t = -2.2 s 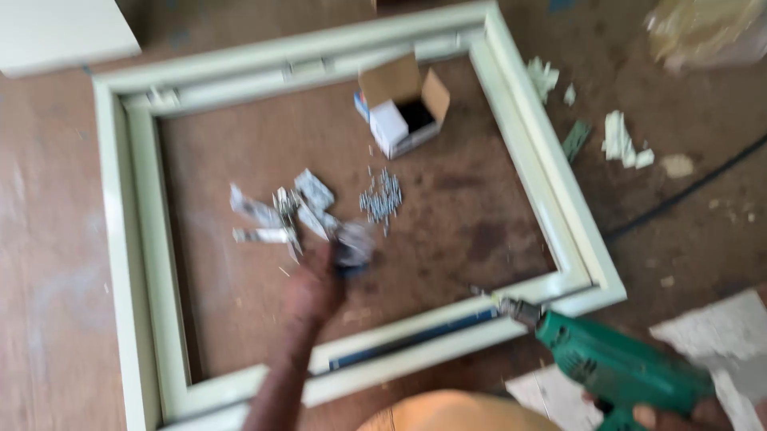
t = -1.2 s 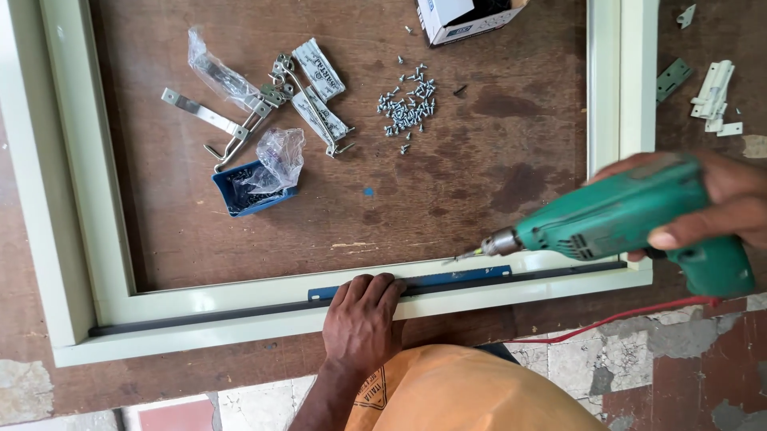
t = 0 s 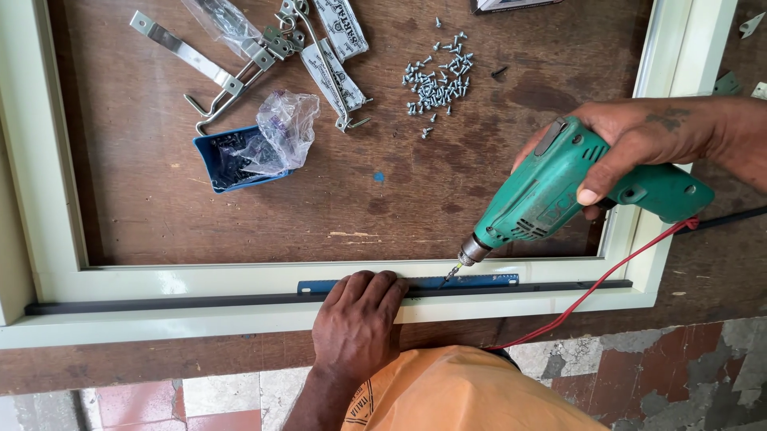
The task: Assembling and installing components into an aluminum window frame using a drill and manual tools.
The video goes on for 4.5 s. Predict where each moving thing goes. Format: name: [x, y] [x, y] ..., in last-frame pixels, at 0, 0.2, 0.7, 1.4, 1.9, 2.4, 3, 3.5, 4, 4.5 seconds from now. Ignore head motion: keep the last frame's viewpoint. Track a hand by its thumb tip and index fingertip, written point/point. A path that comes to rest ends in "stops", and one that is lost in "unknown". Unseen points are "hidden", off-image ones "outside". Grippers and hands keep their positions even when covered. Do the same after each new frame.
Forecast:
green electric drill: [551, 186] [542, 181] [513, 156] [506, 158] [490, 159] [486, 162] [480, 163] [477, 166] stops
black screw: [445, 283] [443, 281] [435, 278] [436, 279] [433, 281] [432, 280] [429, 281] stops
right hand: [584, 205]/[521, 171] [576, 196]/[520, 175] [537, 164]/[473, 153] [538, 164]/[480, 149] [522, 156]/[463, 147] [506, 165]/[451, 155] [504, 168]/[445, 160] [507, 168]/[443, 165] [502, 169]/[436, 162] [509, 171]/[437, 166]

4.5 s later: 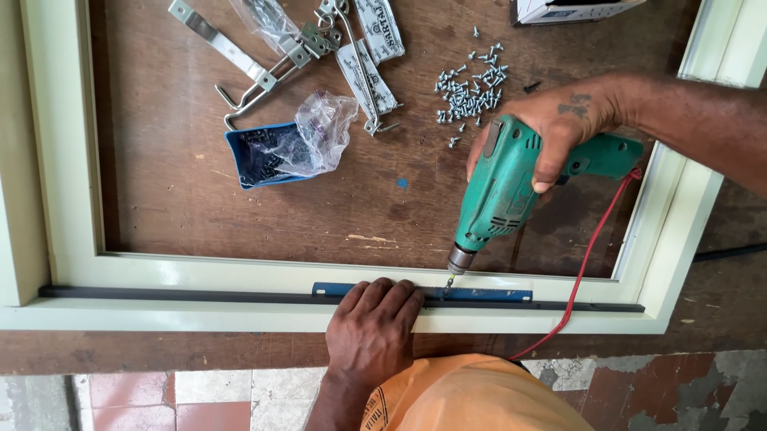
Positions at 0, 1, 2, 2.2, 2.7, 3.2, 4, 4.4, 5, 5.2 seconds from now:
green electric drill: [506, 182] [504, 193] [674, 322] [699, 356] [701, 340] [582, 312] [542, 327] [590, 344] [641, 353] [629, 348]
blue hacksaw blade: [423, 292] [426, 292] [579, 270] [619, 287] [619, 287] [619, 287] [619, 287] [463, 284] [482, 290] [479, 286]
black screw: [532, 86] [532, 86] [532, 86] [532, 86] [531, 97] [422, 296] [346, 285] [429, 205] [472, 191] [460, 192]
left hand: [405, 314]/[415, 290] [407, 317]/[416, 292] [527, 281]/[529, 248] [534, 161]/[521, 137] [531, 120]/[531, 107] [406, 302]/[405, 296] [320, 302]/[312, 293] [420, 313]/[419, 262] [419, 305]/[427, 277] [417, 303]/[415, 266]
right hand: [542, 189]/[464, 176] [537, 198]/[465, 180] [726, 367]/[690, 297] [721, 393]/[691, 321] [720, 374]/[700, 307] [611, 364]/[584, 277] [561, 381]/[552, 286] [606, 406]/[599, 297] [647, 406]/[646, 304] [644, 404]/[640, 302]

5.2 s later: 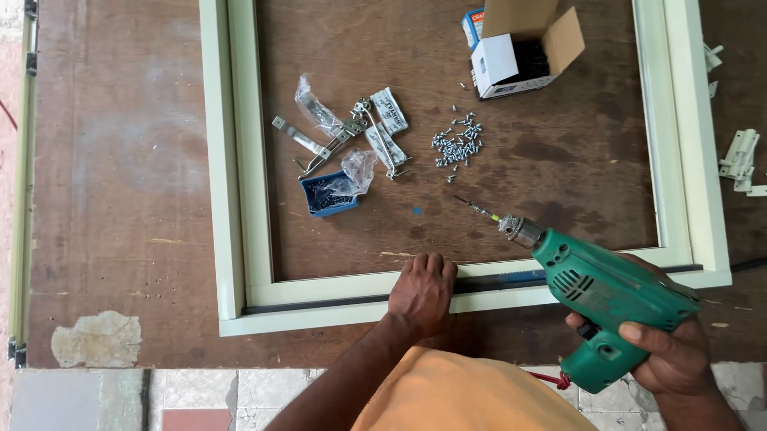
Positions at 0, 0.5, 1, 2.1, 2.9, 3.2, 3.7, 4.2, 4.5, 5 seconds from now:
green electric drill: [611, 290] [561, 267] [554, 262] [548, 259] [549, 263] [554, 267] [549, 261] [549, 266] [584, 275] [497, 203]
blue hacksaw blade: [497, 279] [491, 285] [481, 287] [471, 282] [352, 298] [348, 306] [339, 306] [342, 302] [336, 294] [333, 294]
black screw: [461, 200] [475, 182] [466, 183] [464, 188] [460, 197] [462, 199] [455, 195] [454, 196] [434, 226] [371, 259]
left hand: [451, 301]/[444, 272] [450, 319]/[442, 269] [436, 289]/[438, 275] [414, 285]/[416, 277] [282, 293]/[290, 296] [283, 306]/[284, 307] [362, 336]/[355, 296] [354, 333]/[343, 292] [331, 328]/[319, 290] [323, 291]/[293, 249]
right hand: [629, 325]/[613, 256] [579, 288]/[549, 263] [566, 282]/[542, 259] [560, 273]/[537, 254] [562, 279]/[537, 260] [565, 283]/[542, 262] [558, 276]/[538, 257] [563, 286]/[538, 264] [602, 299]/[584, 252] [526, 224]/[490, 184]

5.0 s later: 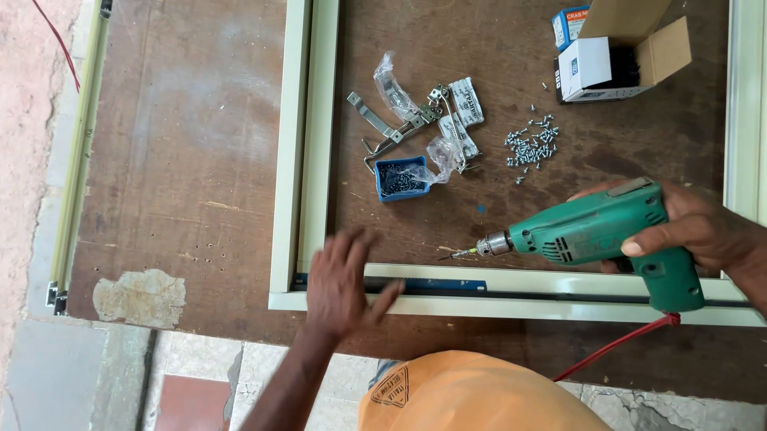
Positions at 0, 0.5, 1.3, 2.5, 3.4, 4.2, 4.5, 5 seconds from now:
green electric drill: [593, 225] [569, 212] [508, 200] [498, 201] [482, 195] [460, 194] [460, 198] [455, 202]
blue screw box with plastic liner: [403, 178] [413, 105] [423, 111] stops
metal window stay with flat bracket: [395, 136] [386, 82] [370, 97] stops
black screw: [445, 257] [435, 249] [433, 285] [421, 290] [420, 288] [416, 283] stops
left hand: [397, 281]/[375, 234] [407, 155]/[391, 111] [393, 323]/[394, 293] [367, 325]/[364, 297] [395, 320]/[396, 296] [394, 310]/[399, 293] stops
right hand: [628, 253]/[584, 205] [597, 228]/[554, 194] [538, 206]/[496, 195] [525, 211]/[489, 197] [506, 198]/[470, 194] [488, 196]/[444, 199] [488, 197]/[442, 196] [490, 203]/[437, 202]

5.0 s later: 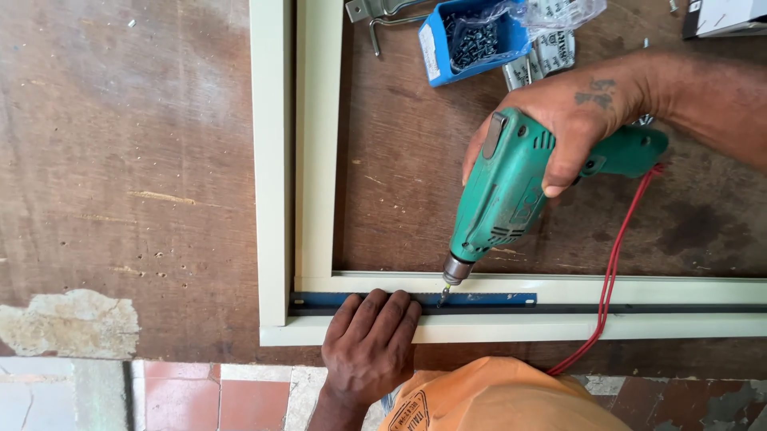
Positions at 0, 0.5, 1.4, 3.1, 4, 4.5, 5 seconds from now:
green electric drill: [506, 186] [508, 189] [628, 206] [655, 330] hidden hidden [699, 351]
blue hacksaw blade: [416, 299] [419, 300] [427, 283] [455, 261] stops
left hand: [410, 318]/[414, 299] [408, 320]/[415, 298] [420, 316]/[423, 289] [538, 314]/[542, 306] outside outside [602, 176]/[607, 163]
right hand: [564, 194]/[475, 181] [556, 196]/[479, 181] [693, 243]/[606, 181] [723, 369]/[696, 298] unknown

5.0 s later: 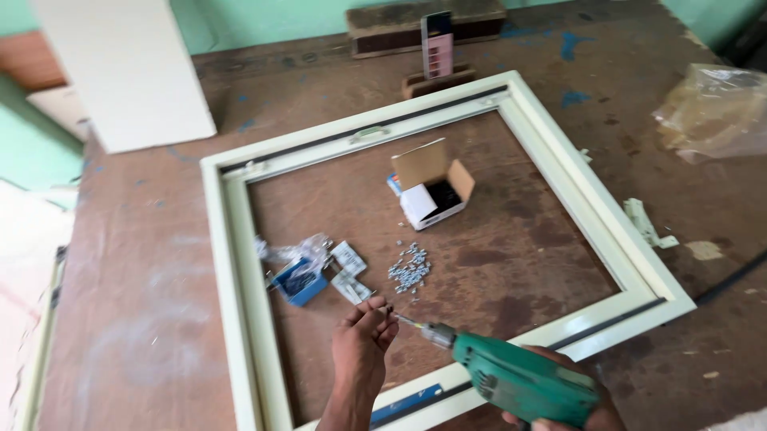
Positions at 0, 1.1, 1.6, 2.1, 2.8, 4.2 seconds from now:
green electric drill: [521, 381] [434, 371] [368, 323] [326, 329] [313, 333] [286, 344]
black screw: [391, 312] [299, 360] [294, 417] [291, 430] outside outside
left hand: [379, 306]/[383, 298] [258, 384]/[230, 369] outside outside outside outside
right hand: [522, 426]/[513, 357] [459, 406]/[431, 337] [386, 328]/[360, 311] [337, 325]/[324, 330] [322, 326]/[312, 332] [295, 339]/[280, 349]

